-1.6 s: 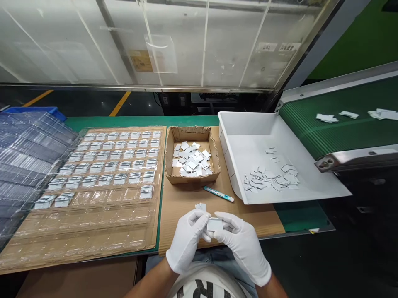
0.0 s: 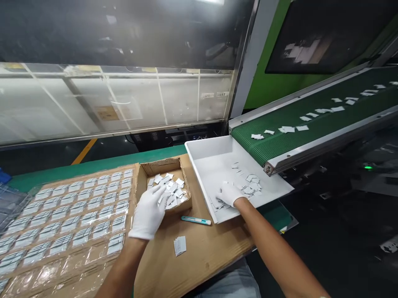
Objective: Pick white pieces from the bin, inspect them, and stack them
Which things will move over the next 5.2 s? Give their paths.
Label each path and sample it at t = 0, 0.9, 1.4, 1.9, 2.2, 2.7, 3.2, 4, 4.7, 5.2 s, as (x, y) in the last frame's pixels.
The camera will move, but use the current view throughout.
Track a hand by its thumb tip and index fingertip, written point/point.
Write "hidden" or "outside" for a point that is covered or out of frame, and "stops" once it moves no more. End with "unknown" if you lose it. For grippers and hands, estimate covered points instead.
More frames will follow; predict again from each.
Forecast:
white rectangular piece: hidden (191, 248) (192, 253) (192, 254) (172, 208) hidden hidden hidden hidden hidden
left hand: (167, 194)/(169, 188) (187, 241)/(185, 264) (186, 246)/(187, 267) (190, 247)/(190, 264) (170, 210)/(173, 208) (176, 222)/(179, 214) (194, 254)/(200, 250) (192, 241)/(190, 252) (183, 239)/(179, 263) (184, 236)/(181, 262)
right hand: (216, 191)/(218, 190) (191, 255)/(189, 242) (192, 264)/(192, 248) (193, 263)/(192, 249) (220, 201)/(220, 198) (214, 199)/(216, 195) unknown

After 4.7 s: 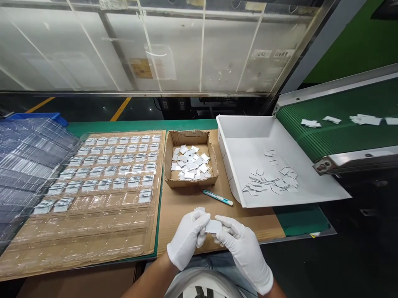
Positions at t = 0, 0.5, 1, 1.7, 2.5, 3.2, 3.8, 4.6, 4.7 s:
white rectangular piece: (213, 227) (214, 225) (215, 228) (215, 228) (194, 159) hidden hidden hidden hidden
white rectangular piece: hidden hidden hidden hidden hidden hidden (241, 187) (216, 215) (215, 216)
left hand: (211, 213)/(202, 232) (211, 210)/(204, 230) (212, 213)/(204, 233) (211, 213)/(204, 234) (196, 165)/(197, 160) (207, 221)/(210, 217) (225, 209)/(223, 200) (213, 206)/(213, 205) (212, 206)/(213, 207)
right hand: (215, 231)/(212, 218) (215, 231)/(212, 218) (217, 235)/(214, 220) (217, 234)/(214, 220) (217, 223)/(215, 218) (232, 166)/(233, 163) (248, 187)/(246, 202) (217, 219)/(216, 208) (218, 219)/(217, 210)

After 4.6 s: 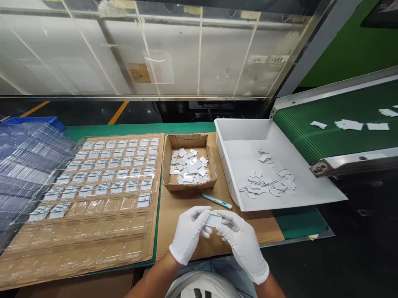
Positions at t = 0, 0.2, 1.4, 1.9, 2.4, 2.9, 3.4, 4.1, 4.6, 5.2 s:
white rectangular piece: (214, 219) (214, 221) (222, 218) (220, 220) (220, 220) (220, 217) (221, 218) (206, 219) (208, 221) (211, 221)
small bunch of white pieces: hidden hidden (216, 246) (216, 249) (216, 248) (218, 248) (215, 248) (199, 230) (200, 231) (199, 235)
left hand: (212, 211)/(211, 210) (211, 210)/(211, 211) (212, 231)/(215, 216) (211, 235)/(215, 219) (211, 235)/(215, 218) (216, 233)/(221, 219) (213, 234)/(215, 219) (202, 211)/(202, 211) (204, 214)/(204, 213) (201, 214)/(200, 226)
right hand: (215, 224)/(214, 213) (216, 223)/(216, 214) (226, 212)/(224, 216) (224, 213)/(222, 217) (223, 212)/(222, 217) (223, 211)/(215, 209) (225, 207)/(214, 209) (205, 227)/(206, 210) (209, 227)/(210, 216) (212, 229)/(211, 216)

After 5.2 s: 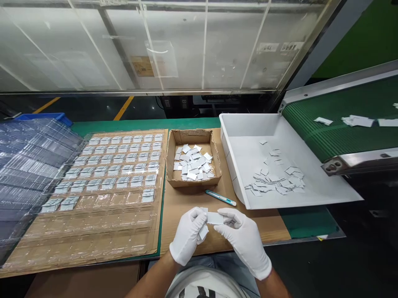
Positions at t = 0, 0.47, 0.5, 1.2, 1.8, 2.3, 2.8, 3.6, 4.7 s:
white rectangular piece: (215, 219) (216, 219) (216, 219) (201, 170) hidden hidden hidden hidden hidden
small bunch of white pieces: (203, 232) (202, 235) (202, 235) (202, 210) (210, 221) (212, 224) (215, 225) stops
left hand: (206, 211)/(204, 222) (209, 213)/(209, 222) (208, 214)/(209, 222) (198, 205)/(201, 201) (211, 218)/(214, 207) (207, 216)/(211, 213) (208, 215)/(216, 217) (208, 213)/(216, 215) (211, 214)/(219, 226)
right hand: (216, 226)/(216, 213) (216, 226)/(216, 213) (216, 226)/(216, 213) (200, 174)/(200, 162) (204, 221)/(203, 214) (211, 225)/(207, 216) (215, 229)/(213, 216) stops

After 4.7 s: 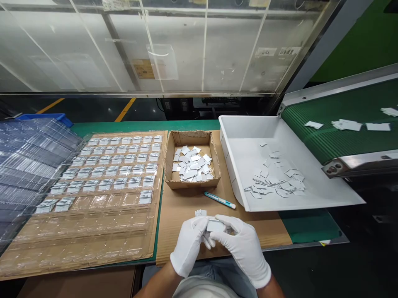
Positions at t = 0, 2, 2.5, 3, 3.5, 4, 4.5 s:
right hand: (215, 234)/(213, 218) (255, 188)/(248, 185) (258, 165)/(257, 162) (253, 167)/(254, 168) (221, 213)/(213, 212) (220, 229)/(215, 220) (217, 236)/(221, 227)

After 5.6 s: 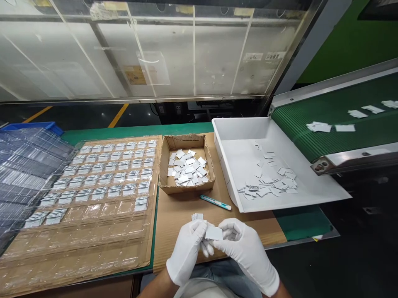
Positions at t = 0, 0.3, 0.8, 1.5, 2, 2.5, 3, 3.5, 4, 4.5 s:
white rectangular piece: (214, 233) (213, 233) (187, 167) hidden hidden hidden hidden hidden hidden hidden
white rectangular piece: hidden hidden hidden hidden (218, 214) (213, 224) (214, 225) (213, 227) (201, 178) hidden
small bunch of white pieces: hidden hidden hidden hidden hidden (209, 215) (200, 220) (196, 224) (198, 217) (201, 217)
left hand: (208, 220)/(216, 235) (212, 224)/(214, 236) (190, 171)/(190, 168) (212, 221)/(213, 215) (220, 218)/(219, 218) (208, 211)/(208, 215) (198, 213)/(202, 217) (194, 218)/(202, 219) (195, 212)/(198, 212) (198, 213)/(197, 207)
right hand: (214, 242)/(217, 232) (213, 244)/(214, 234) (241, 182)/(239, 179) (241, 180)/(244, 185) (218, 214)/(217, 209) (212, 223)/(213, 217) (215, 231)/(216, 220) (214, 231)/(213, 220) (201, 181)/(200, 175) (207, 211)/(202, 210)

